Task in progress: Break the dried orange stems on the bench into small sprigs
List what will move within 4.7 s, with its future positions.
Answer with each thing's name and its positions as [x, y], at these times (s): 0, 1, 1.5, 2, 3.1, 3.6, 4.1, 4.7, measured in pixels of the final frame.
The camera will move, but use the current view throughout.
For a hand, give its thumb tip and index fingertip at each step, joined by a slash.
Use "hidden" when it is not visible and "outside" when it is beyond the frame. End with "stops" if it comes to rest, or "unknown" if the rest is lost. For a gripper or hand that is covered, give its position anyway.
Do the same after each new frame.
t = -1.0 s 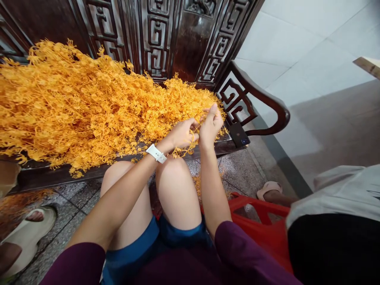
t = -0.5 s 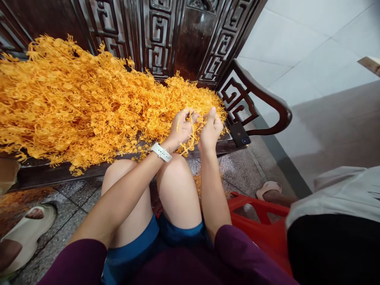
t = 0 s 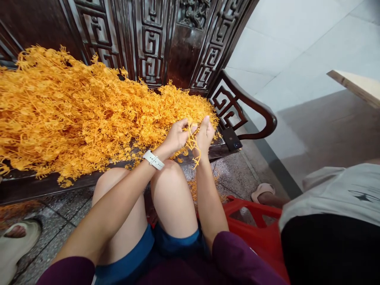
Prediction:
dried orange branching stem: [192, 139] [178, 139] [175, 143] [172, 141] [173, 137] [176, 141] [180, 144] [162, 138]
left hand: [202, 125]/[192, 129] [194, 123]/[188, 129] [193, 149]/[186, 145] [187, 129]/[182, 131] [181, 114]/[176, 118] unknown

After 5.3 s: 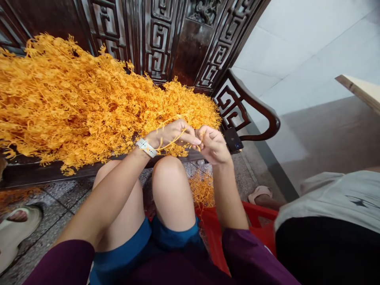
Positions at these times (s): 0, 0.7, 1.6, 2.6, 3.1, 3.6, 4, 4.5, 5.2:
dried orange branching stem: [176, 139] [174, 127] [161, 112] [165, 116] [162, 125] [163, 122] [160, 126] stops
left hand: [200, 143]/[192, 148] [173, 99]/[182, 102] [163, 89]/[162, 94] [162, 85]/[169, 98] [159, 94]/[167, 100] [154, 89]/[157, 97] [148, 91]/[150, 98] [152, 96]/[153, 103] [152, 95]/[153, 101]
right hand: [203, 133]/[200, 139] [217, 121]/[207, 124] [190, 268]/[188, 268] [177, 272]/[181, 264] [175, 141]/[178, 135] [149, 233]/[168, 226] [187, 130]/[180, 131] [166, 227]/[171, 231] [176, 184]/[181, 181]

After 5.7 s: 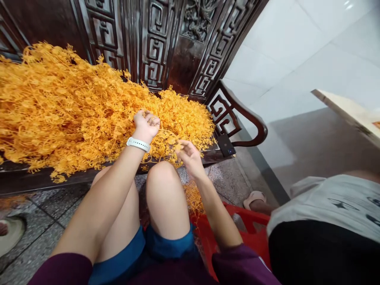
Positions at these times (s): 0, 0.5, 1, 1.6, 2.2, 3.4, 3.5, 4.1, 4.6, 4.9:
dried orange branching stem: [160, 139] [163, 142] [155, 136] [167, 138] [153, 140] [161, 137] [163, 135] [188, 148] hidden hidden
left hand: [146, 109]/[146, 113] [152, 112]/[155, 116] [140, 104]/[143, 108] [150, 109]/[152, 113] [137, 107]/[140, 110] [148, 107]/[152, 111] [153, 107]/[157, 111] [186, 114]/[197, 125] [172, 155]/[171, 153] [171, 165]/[173, 162]
right hand: [176, 151]/[179, 143] [174, 137]/[170, 145] [191, 236]/[178, 232] [183, 140]/[176, 143] [182, 191]/[172, 196] [209, 145]/[178, 149] [206, 142]/[179, 145] [193, 153]/[192, 156] [221, 177]/[230, 169] [180, 172]/[179, 162]

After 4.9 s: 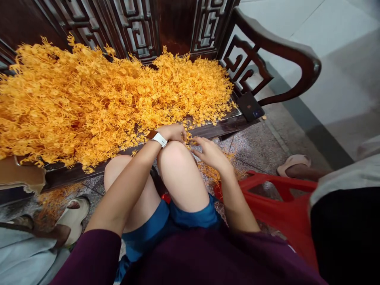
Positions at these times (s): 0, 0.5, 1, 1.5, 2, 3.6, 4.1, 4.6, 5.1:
dried orange branching stem: hidden hidden [180, 116] [176, 97] hidden [138, 91] [137, 81] [136, 67] [151, 60]
left hand: [182, 144]/[185, 141] [184, 133]/[182, 130] [180, 123]/[179, 114] [159, 84]/[160, 79] unknown
right hand: [193, 149]/[191, 140] [196, 137]/[193, 138] [224, 116]/[226, 119] [212, 113]/[217, 110] [213, 120]/[213, 115] [193, 156]/[194, 158] [187, 125]/[187, 124] [156, 117]/[156, 99] [154, 122]/[160, 127]

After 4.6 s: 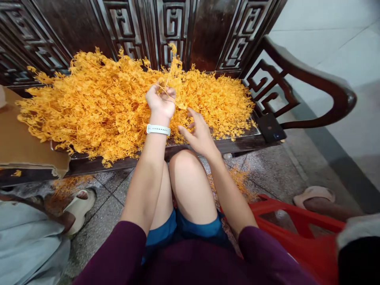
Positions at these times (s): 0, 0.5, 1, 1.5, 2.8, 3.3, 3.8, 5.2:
dried orange branching stem: [170, 81] [188, 78] [199, 88] [239, 92] [214, 117] [204, 119] [211, 133] [202, 119]
left hand: [158, 83]/[159, 83] [173, 80]/[175, 77] [184, 74]/[186, 73] [215, 123]/[230, 106] [219, 86]/[217, 105] [226, 115]/[213, 118] unknown
right hand: [181, 127]/[183, 111] [175, 130]/[179, 135] [200, 127]/[206, 119] [243, 88]/[240, 92] [224, 116]/[225, 119] [236, 115]/[238, 119] [236, 115]/[232, 124] [241, 87]/[232, 96]

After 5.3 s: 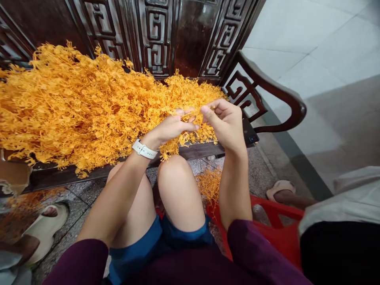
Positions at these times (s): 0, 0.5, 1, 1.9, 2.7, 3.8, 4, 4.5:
dried orange branching stem: [188, 123] [193, 128] [179, 118] [180, 131] [187, 120] [164, 92] [166, 101] [178, 119]
left hand: [201, 129]/[198, 116] [201, 96]/[188, 114] [185, 93]/[184, 99] [202, 115]/[198, 123] [194, 96]/[190, 119] [166, 83]/[167, 101] [170, 84]/[172, 99] [185, 103]/[183, 113]
right hand: [206, 105]/[209, 113] [212, 117]/[211, 127] [224, 101]/[217, 102] [218, 102]/[222, 97] [195, 112]/[195, 112] [145, 220]/[149, 223] [199, 131]/[173, 140] [193, 111]/[193, 116]

